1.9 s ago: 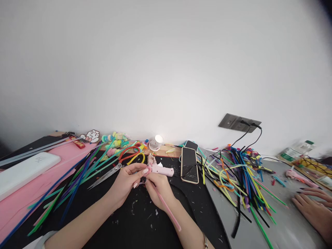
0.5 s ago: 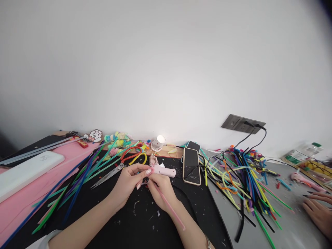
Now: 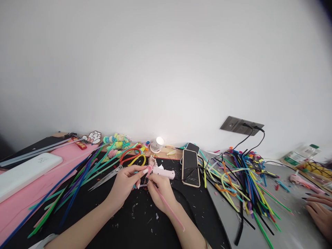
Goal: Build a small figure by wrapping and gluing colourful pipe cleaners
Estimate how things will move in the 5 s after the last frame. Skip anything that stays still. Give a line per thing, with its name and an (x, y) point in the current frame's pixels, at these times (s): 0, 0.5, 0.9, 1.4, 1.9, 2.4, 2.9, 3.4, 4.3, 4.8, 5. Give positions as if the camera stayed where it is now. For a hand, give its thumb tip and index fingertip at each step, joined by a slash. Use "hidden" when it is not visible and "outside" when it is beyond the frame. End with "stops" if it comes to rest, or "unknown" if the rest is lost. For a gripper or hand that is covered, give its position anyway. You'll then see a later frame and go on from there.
pink pipe cleaner with coiled end: (163, 199) (168, 192) (171, 169) (168, 164) (169, 164) (172, 163) (171, 163) (168, 163) (169, 166) stops
left hand: (148, 170)/(148, 170) (147, 168)/(145, 170) (149, 171)/(143, 170) (152, 175)/(151, 171) (151, 176)/(150, 170) (146, 168)/(148, 167) (149, 173)/(148, 168) stops
right hand: (150, 182)/(147, 190) (151, 179)/(149, 185) (157, 170)/(157, 179) (159, 169)/(160, 179) (160, 169)/(162, 178) (162, 167)/(163, 177) (161, 168)/(163, 178) (157, 169)/(157, 178) (154, 171)/(157, 180) (154, 172)/(156, 181) (154, 173)/(153, 184)

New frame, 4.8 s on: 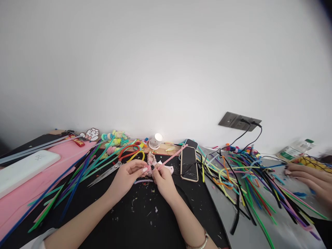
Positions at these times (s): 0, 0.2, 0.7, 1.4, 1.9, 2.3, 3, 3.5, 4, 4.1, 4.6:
pink pipe cleaner with coiled end: (167, 161) (167, 161) (167, 161) (165, 159) (167, 159) (168, 159) (165, 159) (164, 159) (165, 160) (165, 159) (159, 158)
left hand: (148, 168)/(148, 166) (149, 167)/(148, 165) (148, 167)/(148, 166) (150, 169)/(149, 167) (150, 171)/(149, 165) (148, 166)/(148, 164) (150, 170)/(150, 167) (150, 170)/(150, 167) (150, 171)/(149, 170) (150, 172)/(148, 172) (154, 180)/(152, 182)
right hand: (152, 167)/(155, 176) (153, 168)/(152, 179) (155, 164)/(153, 176) (157, 164)/(158, 172) (159, 162)/(159, 171) (160, 162)/(160, 170) (156, 164)/(156, 172) (155, 165)/(155, 173) (155, 164)/(156, 174) (156, 164)/(157, 173) (157, 163)/(160, 175)

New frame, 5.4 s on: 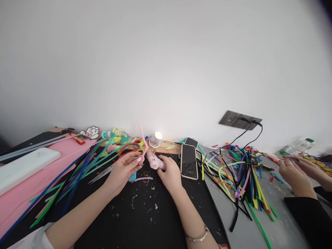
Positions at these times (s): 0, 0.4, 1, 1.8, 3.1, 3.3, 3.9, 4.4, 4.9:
pink pipe cleaner with coiled end: (145, 142) (140, 137) (139, 136) (139, 135) (139, 135) (139, 136) (135, 135) (135, 133) (164, 154)
pale pink glue gun: (154, 161) (162, 155) (161, 160) (160, 159) (159, 159) (159, 159) (157, 160) (156, 157) (157, 163)
left hand: (142, 158)/(141, 154) (138, 155)/(137, 152) (138, 155)/(137, 152) (138, 155)/(137, 152) (138, 155)/(136, 152) (138, 155)/(136, 152) (136, 154)/(135, 151) (135, 153)/(134, 152) (149, 170)/(151, 171)
right hand: (162, 169)/(158, 157) (158, 163)/(157, 156) (154, 164)/(152, 156) (153, 165)/(152, 158) (153, 164)/(151, 158) (154, 164)/(151, 160) (153, 166)/(149, 156) (159, 165)/(157, 158) (158, 164)/(158, 164)

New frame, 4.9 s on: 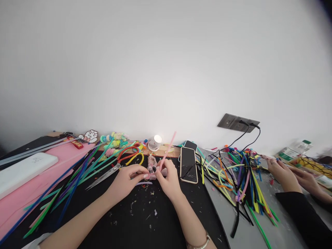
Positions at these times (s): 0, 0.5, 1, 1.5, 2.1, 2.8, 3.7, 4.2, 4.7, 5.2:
pink pipe cleaner with coiled end: (164, 158) (170, 164) (170, 173) (170, 176) (166, 182) (165, 185) (163, 190) (164, 191) (167, 184) (168, 181)
left hand: (149, 174)/(150, 176) (148, 171)/(148, 170) (145, 167)/(146, 165) (144, 166)/(144, 164) (144, 166)/(144, 164) (144, 166)/(142, 162) stops
right hand: (157, 169)/(157, 168) (159, 165)/(162, 176) (154, 171)/(157, 179) (150, 172)/(153, 182) (147, 174)/(147, 182) (146, 177)/(143, 183) (149, 175)/(143, 177) (150, 174)/(143, 176) (150, 172)/(144, 173) (149, 171)/(144, 177)

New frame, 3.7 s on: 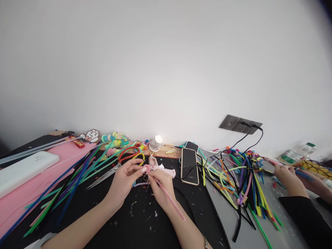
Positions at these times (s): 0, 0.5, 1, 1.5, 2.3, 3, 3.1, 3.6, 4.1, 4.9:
pink pipe cleaner with coiled end: (164, 191) (165, 192) (168, 185) (170, 183) (170, 181) (178, 179) stops
light blue pipe cleaner coil: (134, 181) (134, 181) (134, 181) (134, 181) (134, 181) (134, 181) (134, 181) (134, 181) (131, 178) (139, 165)
left hand: (146, 167)/(142, 161) (147, 168)/(144, 161) (146, 168)/(143, 161) (147, 168)/(144, 162) (145, 170)/(146, 166) (131, 155)/(129, 162) (133, 155)/(128, 164) (136, 161)/(137, 163) (134, 160)/(134, 157) (142, 168)/(143, 164)
right hand: (150, 176)/(143, 178) (151, 175)/(144, 177) (151, 173)/(145, 174) (150, 172)/(145, 177) (151, 171)/(146, 171) (160, 165)/(157, 166) stops

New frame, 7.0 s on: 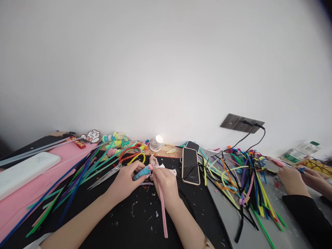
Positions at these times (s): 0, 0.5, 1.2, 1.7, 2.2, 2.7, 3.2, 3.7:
pink pipe cleaner with coiled end: (162, 199) (160, 200) (161, 198) (166, 191) (177, 176) stops
light blue pipe cleaner coil: (142, 173) (141, 173) (140, 173) (140, 169) (138, 173) (139, 172) (137, 166) (145, 172)
left hand: (148, 174)/(148, 171) (146, 174)/(145, 172) (145, 174)/(148, 165) (143, 170)/(144, 160) (144, 170)/(147, 162) (140, 173)/(145, 163) (141, 167)/(142, 156) (144, 168)/(145, 159)
right hand: (154, 171)/(149, 172) (152, 172)/(148, 172) (152, 172)/(147, 173) (156, 170)/(150, 170) (154, 168)/(154, 172) stops

